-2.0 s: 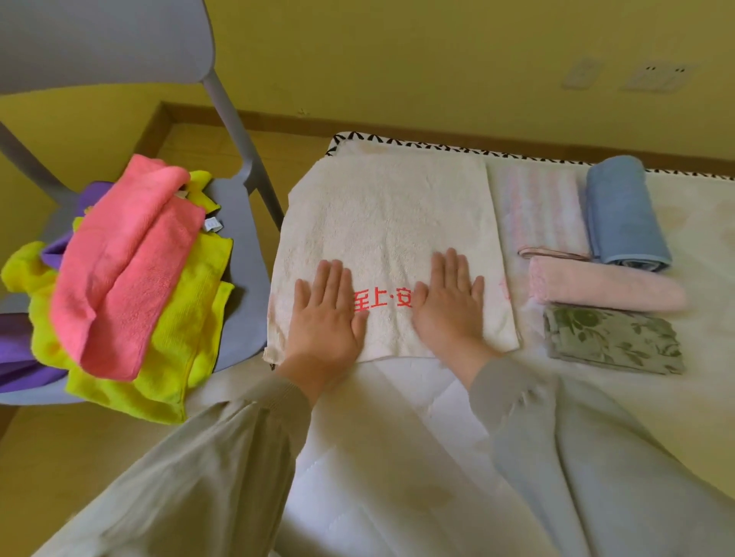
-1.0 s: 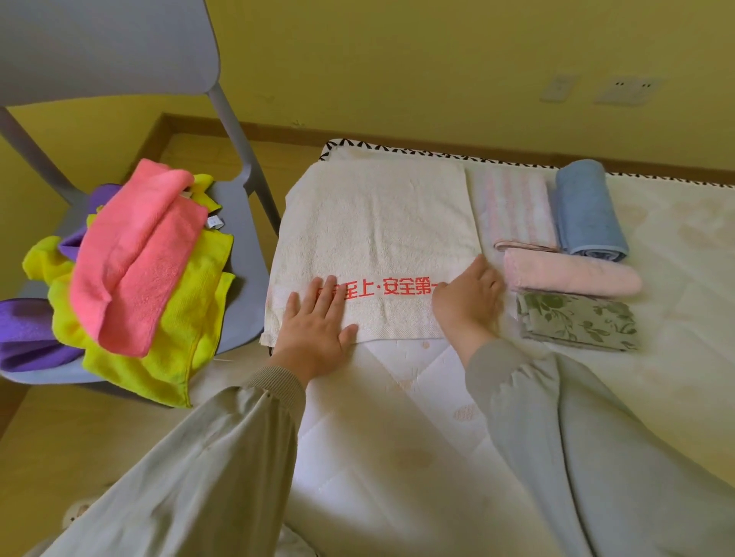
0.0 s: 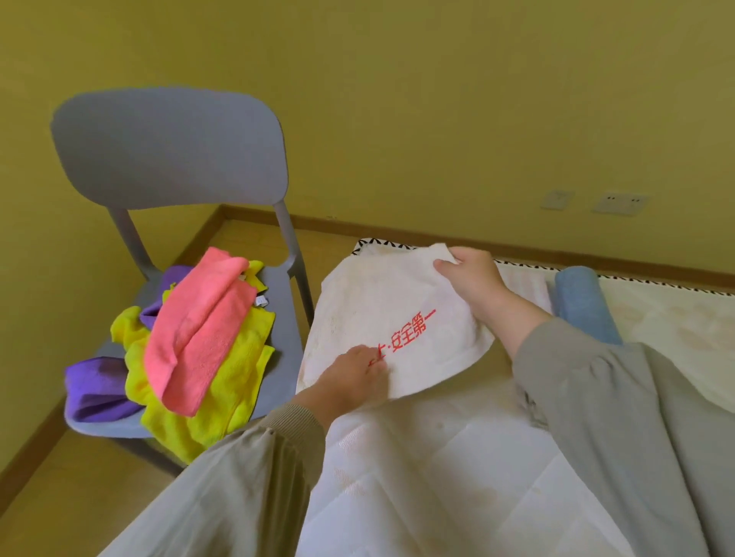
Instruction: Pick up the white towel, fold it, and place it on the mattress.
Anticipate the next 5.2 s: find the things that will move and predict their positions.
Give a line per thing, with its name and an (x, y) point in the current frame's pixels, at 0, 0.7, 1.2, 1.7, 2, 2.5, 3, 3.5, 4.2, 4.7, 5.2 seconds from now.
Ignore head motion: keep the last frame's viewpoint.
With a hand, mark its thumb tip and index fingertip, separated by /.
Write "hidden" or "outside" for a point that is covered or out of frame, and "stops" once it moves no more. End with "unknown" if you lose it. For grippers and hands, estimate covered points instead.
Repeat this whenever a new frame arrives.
white towel with red lettering: (388, 319) (406, 317) (404, 324) (405, 326) (392, 325) (335, 325) (339, 350) (350, 345) (356, 341) (342, 328) (337, 305)
left hand: (383, 358)/(383, 358) (353, 227)/(376, 180) (320, 246)/(315, 234) (250, 216)/(272, 214) (208, 186)/(240, 181) (110, 182)/(151, 166) (122, 210)/(172, 196) (154, 224)/(208, 203) (150, 210)/(167, 227) (117, 180)/(121, 197) (79, 149)/(112, 163)
right hand: (437, 264)/(443, 277) (393, 200)/(395, 212) (396, 184)/(418, 189) (439, 169)/(502, 193) (449, 220)/(487, 228) (480, 260)/(490, 245) (486, 248)/(464, 234) (492, 236)/(472, 238) (497, 248)/(493, 247) (505, 244)/(519, 251) (498, 203)/(520, 210)

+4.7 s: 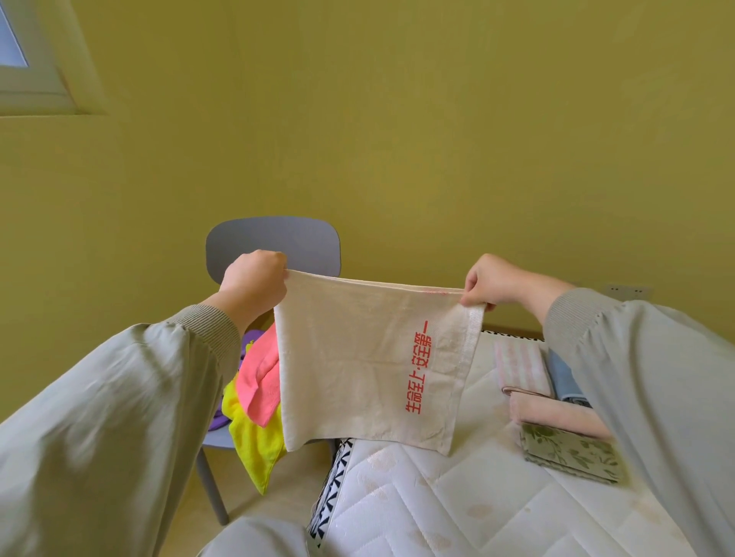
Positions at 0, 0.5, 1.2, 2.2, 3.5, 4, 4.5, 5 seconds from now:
white towel with red lettering: (373, 358) (370, 343) (373, 331) (409, 399) (405, 397) (400, 402) stops
left hand: (275, 267)/(273, 275) (263, 254)/(274, 260) (255, 248)/(271, 247) (316, 325)/(323, 330) (328, 409)/(337, 400) (322, 430)/(336, 420) (347, 441)/(347, 431) (349, 439)/(350, 439)
right hand: (467, 303)/(474, 306) (459, 280)/(471, 284) (473, 255)/(467, 245) (471, 315)/(468, 313) (483, 405)/(477, 397) (487, 417)/(482, 413) (441, 430)/(438, 421) (427, 429)/(422, 431)

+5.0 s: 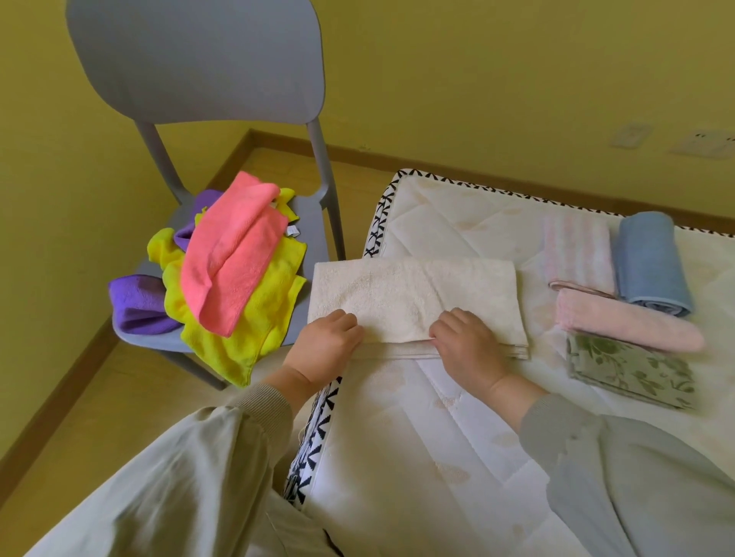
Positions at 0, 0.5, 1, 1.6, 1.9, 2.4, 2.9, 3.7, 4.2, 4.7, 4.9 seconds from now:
left hand: (344, 348)/(345, 351) (311, 364)/(337, 361) (375, 295)/(380, 268) (393, 303)/(385, 271) (392, 305)/(386, 271) (364, 294)/(348, 265) (315, 271)/(304, 252) (318, 268)/(318, 255) (335, 259)/(330, 261) (357, 292)/(356, 277) (366, 272)/(373, 244)
right hand: (447, 338)/(441, 343) (483, 357)/(457, 355) (457, 309)/(460, 307) (418, 297)/(416, 267) (469, 282)/(483, 257) (421, 296)/(426, 267) (421, 295)/(428, 268) (421, 295)/(428, 268) (419, 297)/(428, 266) (410, 301)/(425, 264) (425, 264)/(427, 227)

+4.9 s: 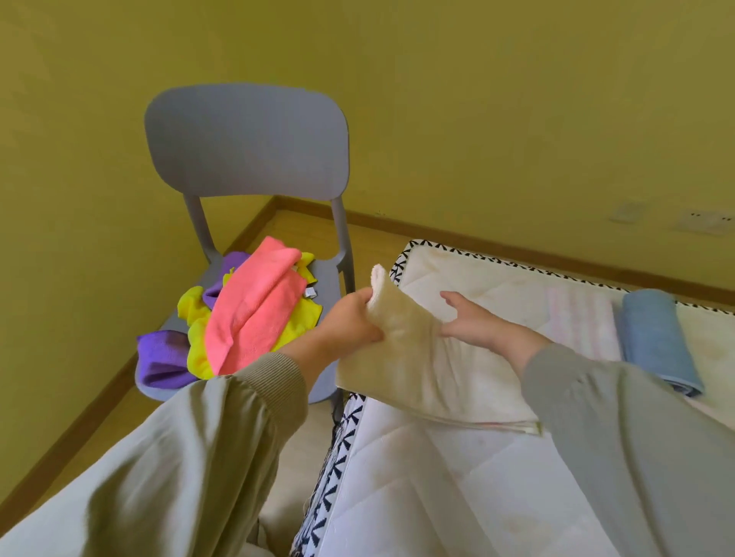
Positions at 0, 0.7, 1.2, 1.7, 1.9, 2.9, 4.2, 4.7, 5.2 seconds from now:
white towel with red lettering: (434, 362) (477, 299) (473, 308) (458, 349) (487, 339) (499, 429) (471, 415) (535, 481) (465, 463)
left hand: (380, 337)/(388, 310) (412, 249)/(388, 241) (391, 160)/(386, 175) (372, 166)/(376, 127) (364, 162)/(384, 138) (344, 208)/(335, 210) (342, 217)/(362, 177) (393, 226)/(415, 239) (397, 337)/(393, 346)
right hand: (436, 330)/(438, 293) (481, 204)/(481, 190) (511, 203)/(504, 169) (538, 195)/(563, 169) (583, 169)/(566, 158) (570, 196)/(567, 193) (602, 202)/(543, 200) (618, 219)/(591, 242) (492, 336)/(517, 353)

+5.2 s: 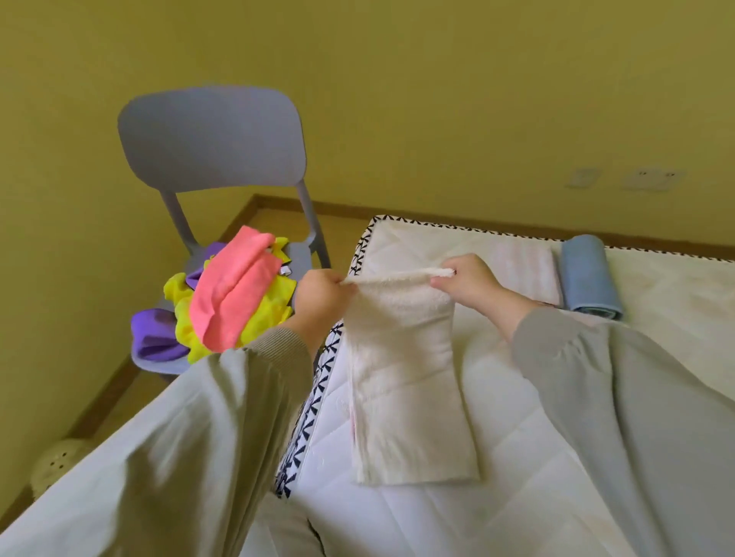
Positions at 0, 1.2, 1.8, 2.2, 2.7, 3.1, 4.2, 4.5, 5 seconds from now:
white towel with red lettering: (407, 377) (407, 387) (407, 396) (402, 381) (400, 384) (400, 389) (393, 364) (394, 374) (394, 378)
left hand: (350, 289)/(346, 296) (358, 315)/(350, 314) (361, 329)/(355, 315) (358, 313)/(355, 305) (331, 345)/(349, 334) (353, 336)/(353, 340) (347, 324)/(358, 317) (363, 355)/(367, 346) (366, 362)/(361, 338)
right hand: (430, 281)/(448, 291) (430, 316)/(433, 307) (425, 328)/(427, 316) (433, 320)/(436, 314) (451, 338)/(426, 320) (433, 353)/(419, 345) (424, 330)/(415, 317) (435, 369)/(420, 351) (411, 364)/(412, 332)

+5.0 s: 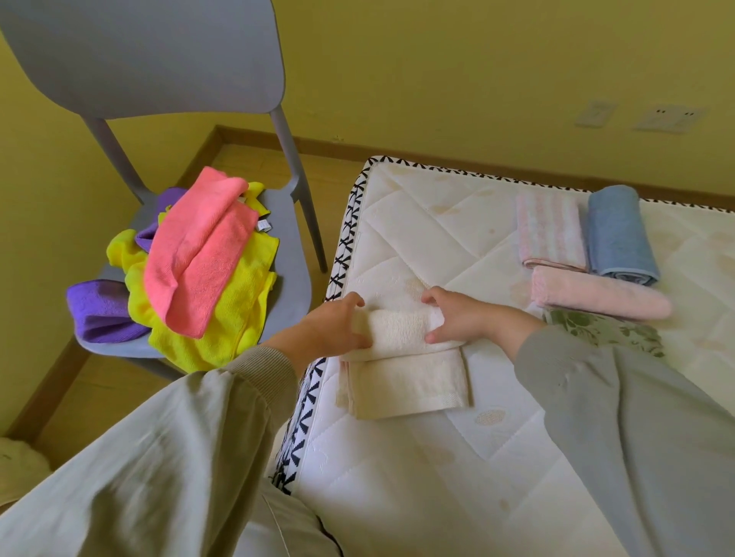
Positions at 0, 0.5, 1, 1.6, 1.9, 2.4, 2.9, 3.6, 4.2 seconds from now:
white towel with red lettering: (402, 356) (398, 318) (396, 341) (399, 342) (405, 344) (417, 350) (538, 391) (602, 389) (610, 394)
left hand: (370, 339)/(362, 309) (341, 311)/(360, 290) (377, 317)/(365, 337) (384, 333)/(365, 317) (373, 365)/(365, 316) (385, 373)/(372, 334) (506, 380)/(485, 360) (572, 380)/(544, 364) (562, 380)/(541, 362)
right hand: (423, 339)/(420, 300) (435, 312)/(428, 290) (411, 308)/(424, 331) (421, 324)/(427, 322) (420, 343)/(428, 316) (447, 357)/(446, 333) (589, 374)/(599, 393) (678, 384)/(667, 391) (590, 356)/(591, 328)

